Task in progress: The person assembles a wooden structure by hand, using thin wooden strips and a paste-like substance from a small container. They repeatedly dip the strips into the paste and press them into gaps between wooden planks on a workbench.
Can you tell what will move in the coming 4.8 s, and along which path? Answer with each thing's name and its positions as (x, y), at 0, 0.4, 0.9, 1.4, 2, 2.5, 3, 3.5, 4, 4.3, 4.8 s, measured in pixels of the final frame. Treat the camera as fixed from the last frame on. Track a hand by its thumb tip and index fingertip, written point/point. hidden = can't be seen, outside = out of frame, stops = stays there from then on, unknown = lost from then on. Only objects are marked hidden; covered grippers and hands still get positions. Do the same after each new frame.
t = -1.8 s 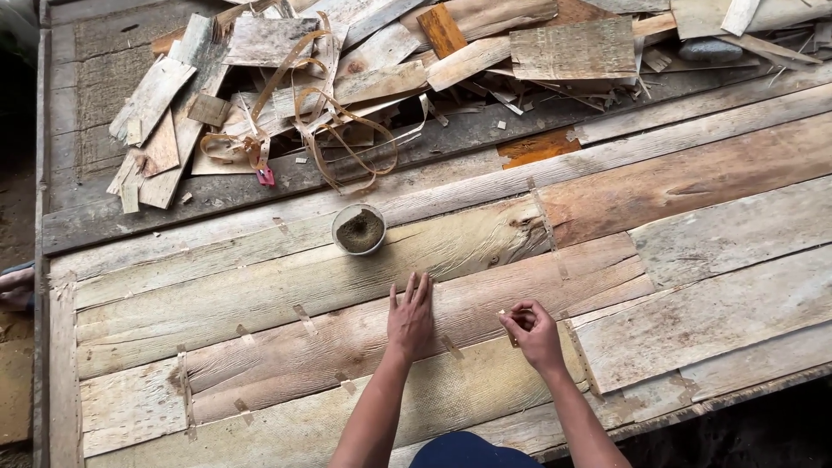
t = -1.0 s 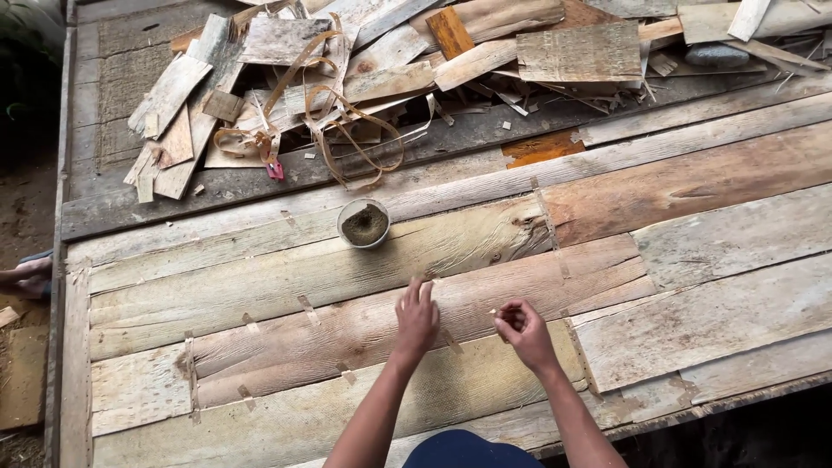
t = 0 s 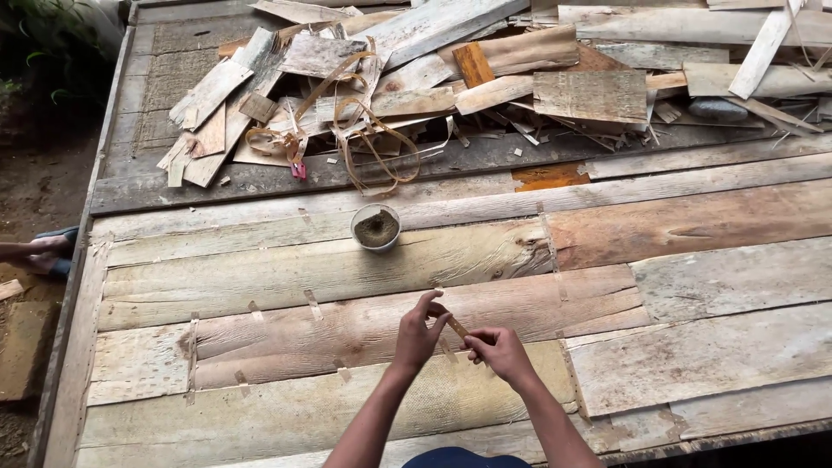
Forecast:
small round plastic container of paste: (376, 227) (379, 225) (429, 318) (426, 331) (426, 331) (426, 331) (426, 331) (426, 331) (426, 331) (445, 340) (442, 338)
thin tan tape-like strip: (459, 329) (503, 312) (466, 316) (441, 324) (430, 326) (427, 326) (439, 328) (446, 338) (473, 361) (505, 298) (502, 240)
left hand: (449, 313)/(442, 295) (373, 258)/(386, 252) (428, 348)/(440, 332) (426, 319)/(419, 313) (405, 319)/(398, 303) (441, 370)/(434, 321) (429, 364)/(429, 314) (429, 366)/(427, 312) (442, 372)/(441, 321) (458, 349)/(456, 323) (428, 219)/(432, 203)
right hand: (466, 340)/(463, 336) (505, 320)/(504, 309) (475, 326)/(473, 319) (450, 334)/(450, 321) (448, 336)/(449, 328) (442, 330)/(443, 328) (445, 332)/(446, 330) (453, 345)/(461, 338) (478, 365)/(484, 353) (510, 300)/(510, 296) (500, 238)/(503, 238)

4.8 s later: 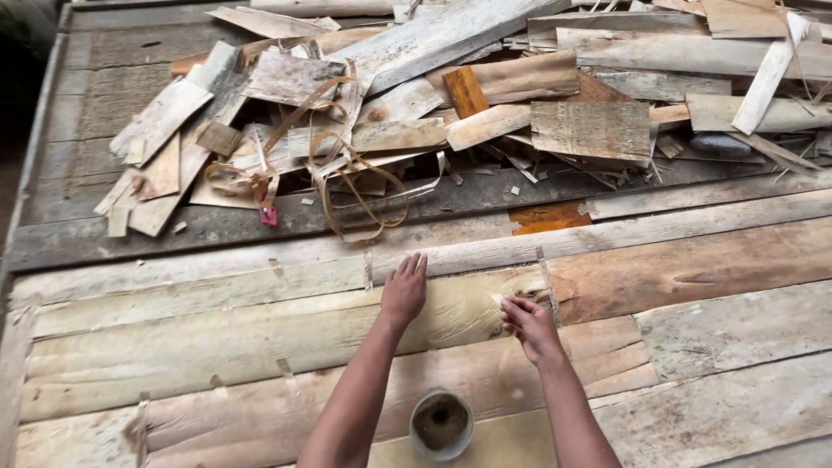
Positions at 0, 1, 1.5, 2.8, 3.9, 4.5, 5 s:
thin tan tape-like strip: (504, 306) (456, 258) (461, 262) (457, 290) (520, 423) outside outside
left hand: (421, 282)/(425, 261) (429, 268)/(443, 242) (431, 269)/(448, 247) (434, 275)/(455, 255) (517, 418)/(518, 394) outside (419, 444)/(400, 422)
right hand: (502, 304)/(505, 302) (460, 260)/(464, 262) (463, 262)/(466, 266) (453, 268)/(452, 266) (529, 399)/(522, 395) outside outside

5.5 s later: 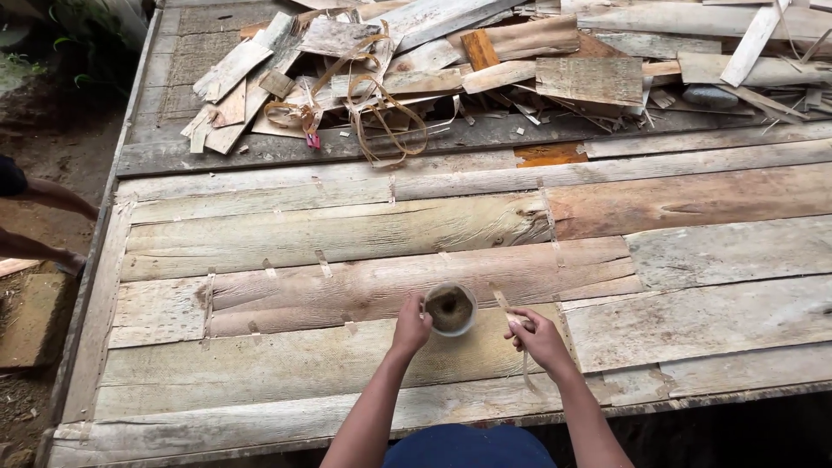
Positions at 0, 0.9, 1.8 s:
thin tan tape-like strip: (511, 319) (459, 327) (457, 325)
left hand: (429, 317)/(426, 303) (444, 358)/(453, 324) (443, 353)/(458, 308)
right hand: (512, 324)/(511, 311) (462, 331)/(465, 325) (466, 329)/(465, 325)

